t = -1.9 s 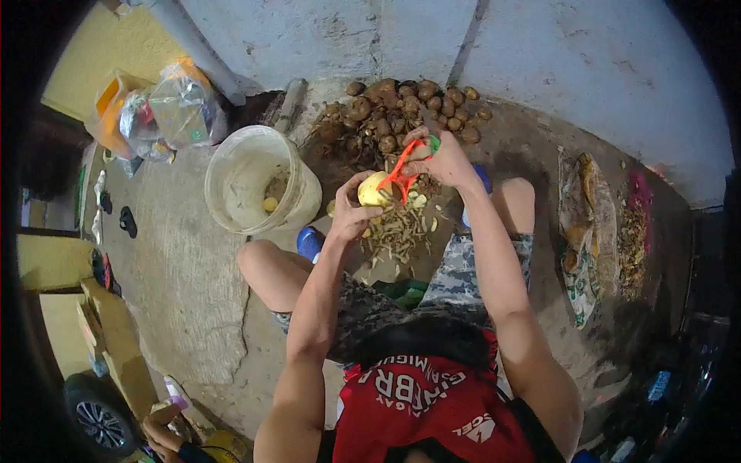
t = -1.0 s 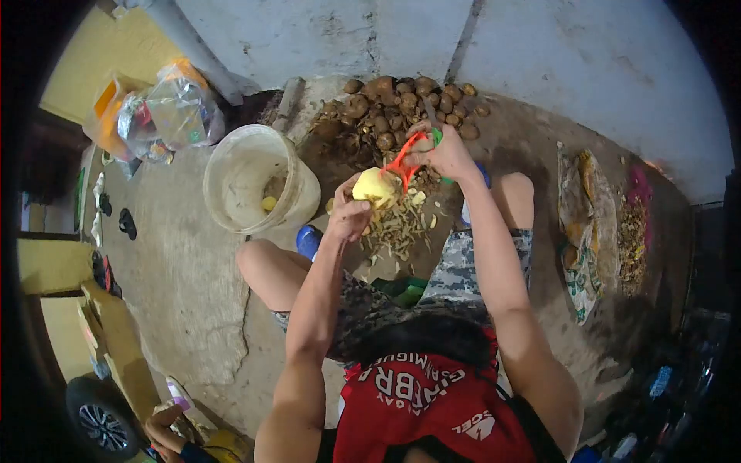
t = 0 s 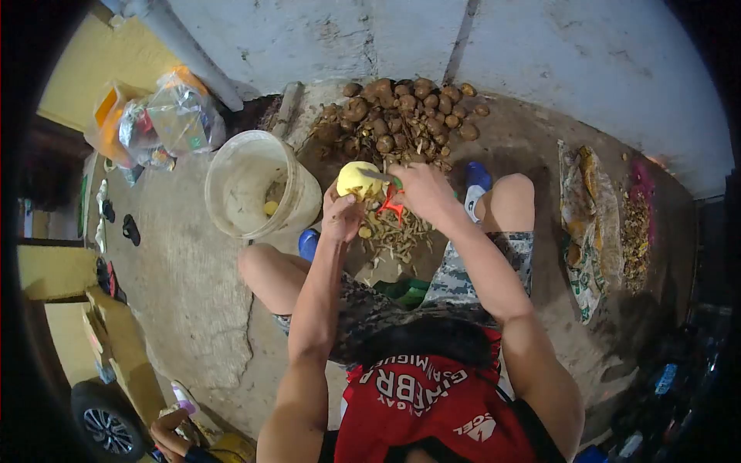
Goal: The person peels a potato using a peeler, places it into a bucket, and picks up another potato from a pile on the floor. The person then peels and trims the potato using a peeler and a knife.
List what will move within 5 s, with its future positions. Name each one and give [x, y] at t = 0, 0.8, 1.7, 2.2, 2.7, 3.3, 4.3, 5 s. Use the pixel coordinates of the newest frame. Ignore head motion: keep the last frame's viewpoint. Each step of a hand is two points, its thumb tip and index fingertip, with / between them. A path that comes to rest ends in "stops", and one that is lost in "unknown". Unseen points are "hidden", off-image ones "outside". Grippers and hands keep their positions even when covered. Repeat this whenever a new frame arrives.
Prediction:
peeled yellow potato: [359, 181] [358, 179] [354, 180] [356, 182] [368, 192] [369, 199] [367, 183] [368, 182]
orange Y-shaped peeler: [391, 204] [388, 210] [400, 198] [409, 162] [394, 170] [412, 153] [390, 172] [390, 176]
green-handled knife: [394, 182] [390, 189] [410, 175] [450, 143] [434, 145] [450, 134] [436, 148] [434, 152]
left hand: [353, 197]/[360, 171] [356, 198]/[357, 168] [344, 197]/[352, 168] [355, 199]/[356, 164] [373, 208]/[367, 169] [364, 214]/[374, 176] [346, 184]/[367, 172] [356, 190]/[369, 168]
right hand: [401, 193]/[396, 172] [396, 202]/[389, 177] [409, 191]/[413, 168] [412, 161]/[423, 145] [397, 172]/[408, 145] [416, 154]/[428, 133] [400, 166]/[409, 140] [396, 173]/[406, 149]

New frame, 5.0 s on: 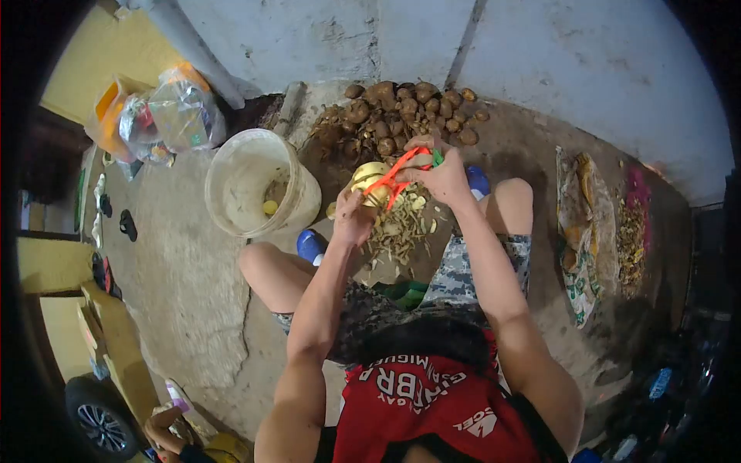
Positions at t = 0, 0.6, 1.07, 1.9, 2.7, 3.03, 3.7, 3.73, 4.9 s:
peeled yellow potato: [372, 183] [379, 195] [382, 202] [374, 190] [378, 200] [377, 193] [364, 180] [362, 181] [368, 191]
orange Y-shaped peeler: [394, 177] [420, 153] [419, 156] [408, 167] [417, 158] [410, 163] [413, 172] [409, 174] [394, 196]
green-handled knife: [438, 155] [459, 138] [454, 137] [448, 145] [455, 141] [444, 142] [433, 155] [429, 157] [395, 179]
left hand: [360, 190]/[373, 170] [362, 205]/[380, 178] [370, 214]/[383, 182] [375, 204]/[377, 174] [361, 207]/[377, 181] [363, 204]/[376, 177] [361, 187]/[361, 166] [364, 188]/[361, 166] [380, 207]/[374, 182]
right hand: [400, 174]/[410, 152] [423, 151]/[433, 133] [417, 159]/[427, 138] [412, 169]/[422, 144] [418, 159]/[428, 140] [412, 167]/[422, 144] [413, 176]/[421, 149] [413, 178]/[419, 151] [408, 176]/[402, 172]

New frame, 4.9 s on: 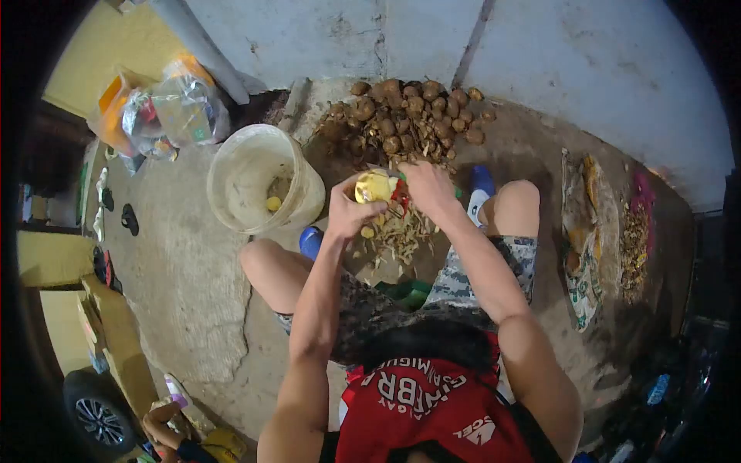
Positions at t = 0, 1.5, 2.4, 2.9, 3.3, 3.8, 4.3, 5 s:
peeled yellow potato: [373, 189] [354, 179] [263, 188] [274, 183] [282, 179] [292, 175] stops
orange Y-shaped peeler: [399, 194] [425, 158] [446, 149] [453, 154] [444, 159] [437, 161] [432, 159] [430, 157]
green-handled knife: [401, 177] [459, 140] [471, 126] [462, 127] [454, 130] [445, 134] [441, 132] [439, 132]
left hand: [385, 206]/[379, 181] [318, 175]/[362, 166] [271, 187]/[294, 170] [364, 167]/[364, 170] [374, 173]/[371, 173] [373, 175]/[366, 174] [356, 158]/[347, 147] [352, 163]/[343, 148]
right hand: [414, 175]/[408, 170] [426, 158]/[441, 140] [449, 148]/[461, 126] [450, 145]/[452, 125] [447, 153]/[452, 126] [437, 160]/[441, 131] [433, 157]/[437, 133] [432, 151]/[438, 126]

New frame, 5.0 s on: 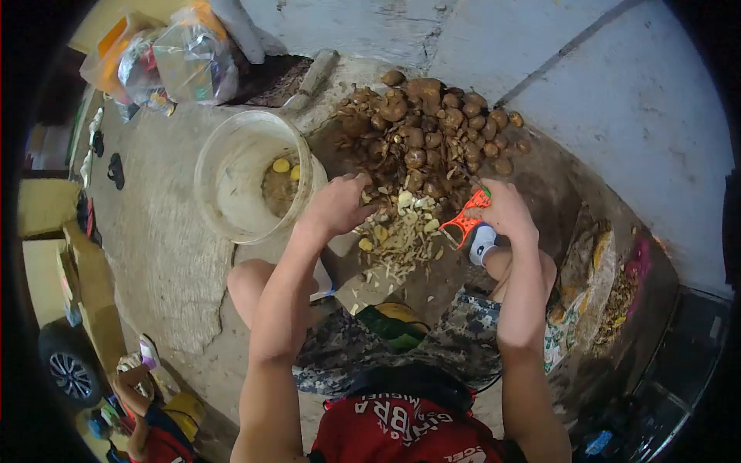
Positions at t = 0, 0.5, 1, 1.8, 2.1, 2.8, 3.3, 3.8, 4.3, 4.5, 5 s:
orange Y-shaped peeler: [465, 218] [469, 218] [469, 218] [467, 219] [467, 220] [454, 232] [459, 246] [506, 236] [547, 223] stops
green-handled knife: [485, 191] [489, 191] [488, 191] [486, 192] [485, 193] [462, 202] [460, 218] [508, 214] [554, 213] stops
left hand: [375, 207]/[367, 181] [384, 205]/[374, 182] [388, 206]/[381, 179] [388, 207]/[381, 181] [391, 207]/[382, 180] [395, 204]/[387, 181] [403, 204]/[396, 186] [436, 213]/[427, 204] [510, 179]/[516, 170] [508, 174]/[514, 171] [502, 174]/[512, 171]
right hand: [471, 214]/[485, 180] [473, 213]/[486, 181] [474, 212]/[486, 181] [473, 213]/[484, 181] [473, 215]/[484, 184] [457, 228]/[465, 201] [461, 236]/[464, 215] [513, 226]/[514, 214] [552, 217]/[554, 208] [555, 217]/[556, 206] [551, 222]/[556, 211]

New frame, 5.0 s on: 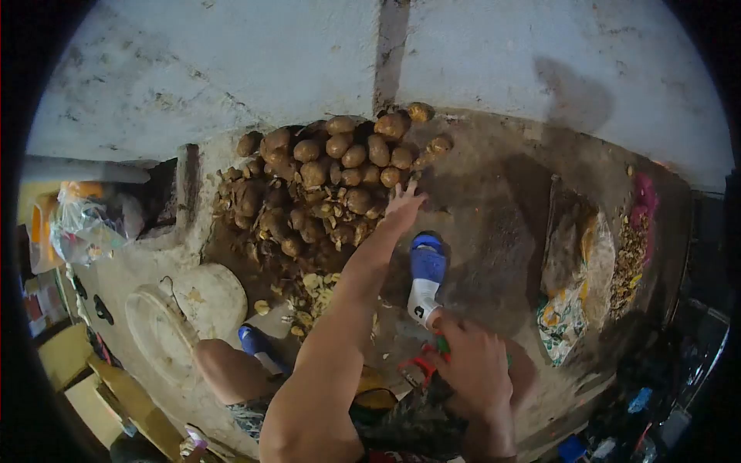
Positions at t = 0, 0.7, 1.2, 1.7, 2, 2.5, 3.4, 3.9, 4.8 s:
orange Y-shaped peeler: [423, 362] [392, 377] [373, 398] [320, 411] [263, 425] [259, 427] [266, 427] [264, 419] [268, 426]
green-handled knife: [441, 343] [407, 359] [385, 372] [320, 409] [281, 426] [277, 431] [267, 422] stops
large brown potato: [410, 191] [410, 224] [350, 240] [249, 374] [246, 409] [252, 411] [230, 389] [241, 394] [243, 400]
left hand: [411, 210]/[425, 197] [413, 236]/[416, 215] [329, 248]/[344, 233] [244, 424]/[235, 381] [251, 447]/[238, 419] [241, 443]/[247, 424] [213, 423]/[221, 405] [249, 435]/[224, 407] [251, 441]/[224, 410]
right hand: [432, 353]/[443, 329] [401, 367]/[417, 349] [379, 392]/[392, 367] [316, 421]/[325, 381] [261, 434]/[262, 410] [255, 435]/[257, 414] [270, 431]/[261, 415] [273, 422]/[265, 408] [273, 429]/[268, 416]

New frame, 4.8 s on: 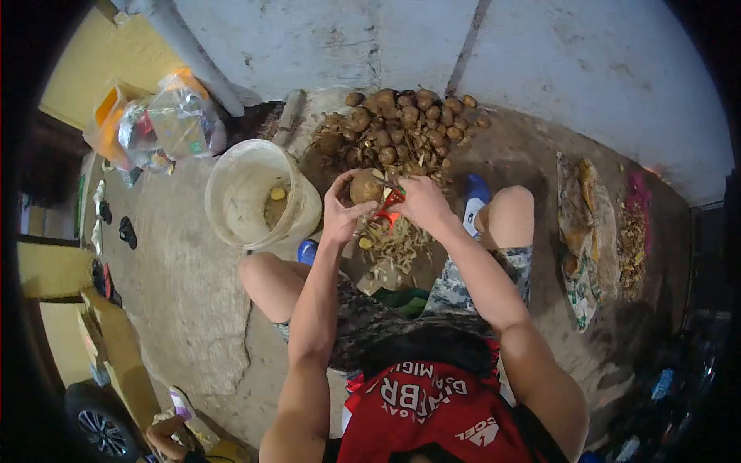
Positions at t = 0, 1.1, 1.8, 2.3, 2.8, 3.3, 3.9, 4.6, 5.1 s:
orange Y-shaped peeler: [388, 210] [390, 215] [390, 209] [382, 209] [380, 209] [380, 208] [389, 218] [404, 212] [381, 217]
left hand: [376, 205]/[361, 171] [380, 211]/[367, 175] [354, 198]/[352, 165] [369, 195]/[361, 170] [374, 196]/[360, 170] [374, 196]/[363, 173] [373, 199]/[369, 180] [348, 203]/[357, 169] [373, 205]/[355, 169]
right hand: [394, 208]/[398, 187] [395, 210]/[400, 193] [392, 213]/[407, 187] [389, 206]/[392, 183] [394, 206]/[392, 182] [394, 205]/[396, 187] [396, 210]/[400, 196] [410, 210]/[422, 196] [386, 218]/[392, 193]

